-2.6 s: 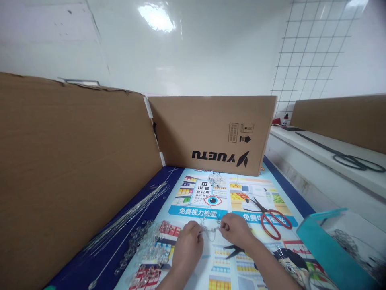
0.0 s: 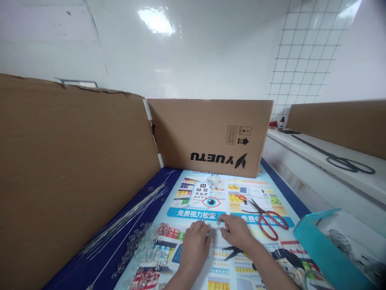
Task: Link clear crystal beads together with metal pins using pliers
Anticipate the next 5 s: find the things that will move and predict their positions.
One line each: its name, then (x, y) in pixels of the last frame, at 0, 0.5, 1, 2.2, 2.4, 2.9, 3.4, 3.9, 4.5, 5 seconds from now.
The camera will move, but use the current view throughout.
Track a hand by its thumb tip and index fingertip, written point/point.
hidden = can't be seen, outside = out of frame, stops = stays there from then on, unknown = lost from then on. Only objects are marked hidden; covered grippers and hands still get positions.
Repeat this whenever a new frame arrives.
left hand: (207, 236)/(211, 235) (210, 233)/(214, 235) (211, 233)/(214, 234) (218, 235)/(213, 219) (218, 234)/(213, 218) (218, 234)/(213, 218) (217, 235)/(214, 218) (215, 237)/(213, 219) (196, 225)/(201, 226) (213, 241)/(219, 226)
right hand: (224, 229)/(220, 221) (223, 231)/(221, 224) (223, 232)/(221, 225) (220, 226)/(221, 220) (220, 226)/(222, 222) (220, 227)/(224, 222) (220, 227)/(224, 222) (221, 227)/(225, 224) (228, 214)/(229, 220) (227, 224)/(226, 218)

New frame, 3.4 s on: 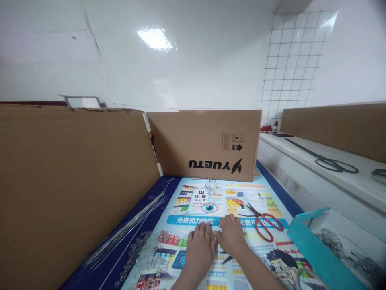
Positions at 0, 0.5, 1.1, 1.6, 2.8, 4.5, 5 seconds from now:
linked clear crystal bead chain: (215, 234) (214, 233) (209, 232) (216, 228) (213, 232) (208, 232) (206, 232)
left hand: (213, 238)/(211, 222) (212, 240)/(210, 223) (194, 229)/(198, 230) (210, 245)/(216, 229) (209, 238)/(211, 224) unknown
right hand: (217, 230)/(220, 226) (217, 230)/(222, 227) (223, 217)/(225, 223) (223, 228)/(222, 222) (218, 231)/(218, 230) (219, 224)/(223, 230) (240, 193)/(239, 205)

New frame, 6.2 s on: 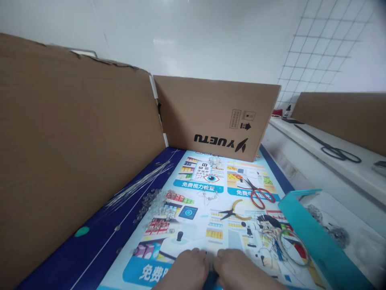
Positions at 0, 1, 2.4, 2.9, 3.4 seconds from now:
small clear plastic bag: (210, 259) (210, 257) (213, 232) stops
left hand: (202, 272)/(204, 273) (203, 264)/(202, 269) (205, 235)/(209, 238) (209, 233)/(209, 234) (210, 232)/(208, 233)
right hand: (220, 278)/(218, 272) (221, 267)/(219, 270) (219, 234)/(216, 237) (217, 231)/(215, 232) (216, 228)/(215, 229)

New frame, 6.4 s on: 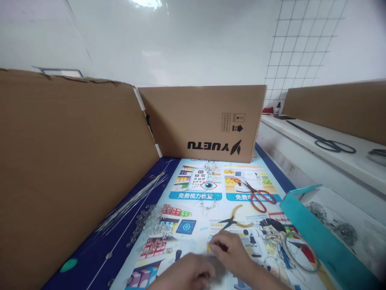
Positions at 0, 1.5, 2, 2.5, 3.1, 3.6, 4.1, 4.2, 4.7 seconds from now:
small clear plastic bag: (214, 263) (205, 255) (208, 248) (209, 248) (210, 246) stops
right hand: (214, 247)/(212, 252) (216, 265)/(216, 268) (221, 253)/(216, 258) (220, 249)/(216, 253) (213, 246)/(214, 245) (211, 242)/(215, 244) stops

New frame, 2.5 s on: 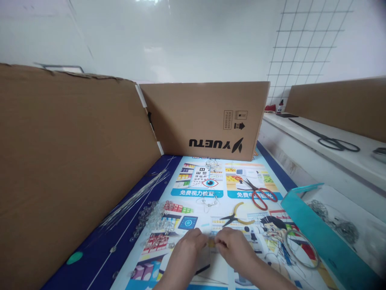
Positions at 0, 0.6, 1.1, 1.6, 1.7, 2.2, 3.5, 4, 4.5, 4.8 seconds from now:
small clear plastic bag: (211, 243) (212, 241) (212, 240) (212, 240) (212, 240) (210, 240) (221, 267) (209, 246) (210, 249) (211, 266)
left hand: (200, 242)/(205, 250) (206, 241)/(208, 241) (211, 237)/(209, 240) (212, 237)/(209, 241) (212, 237)/(209, 241) (203, 239)/(203, 240) outside (202, 252)/(205, 255) (205, 254)/(210, 261) (204, 265)/(209, 273)
right hand: (222, 244)/(218, 248) (214, 241)/(216, 241) (213, 238)/(216, 239) (213, 237)/(216, 240) (214, 237)/(216, 240) (215, 235)/(216, 240) (215, 237)/(215, 241) (214, 247)/(212, 252) (216, 254)/(215, 259) (222, 278)/(223, 287)

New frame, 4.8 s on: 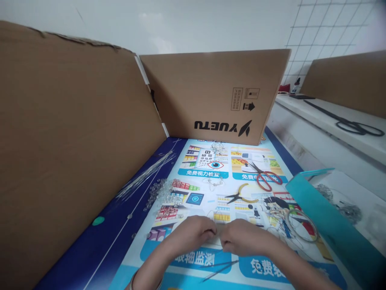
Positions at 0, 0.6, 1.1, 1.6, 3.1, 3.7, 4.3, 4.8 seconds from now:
small clear plastic bag: (218, 234) (220, 218) (216, 202) (218, 224) (218, 226) (218, 226) (219, 226) (218, 220)
left hand: (212, 233)/(217, 239) (216, 220)/(218, 227) (206, 203)/(208, 208) (213, 237)/(215, 237) (210, 241)/(214, 238) (205, 239)/(210, 234) (206, 240)/(210, 236) (209, 229)/(212, 232)
right hand: (228, 244)/(229, 251) (227, 219)/(228, 224) (224, 202)/(222, 206) (229, 240)/(225, 239) (230, 239)/(227, 238) (231, 245)/(227, 239) (229, 240)/(225, 239) (227, 229)/(224, 229)

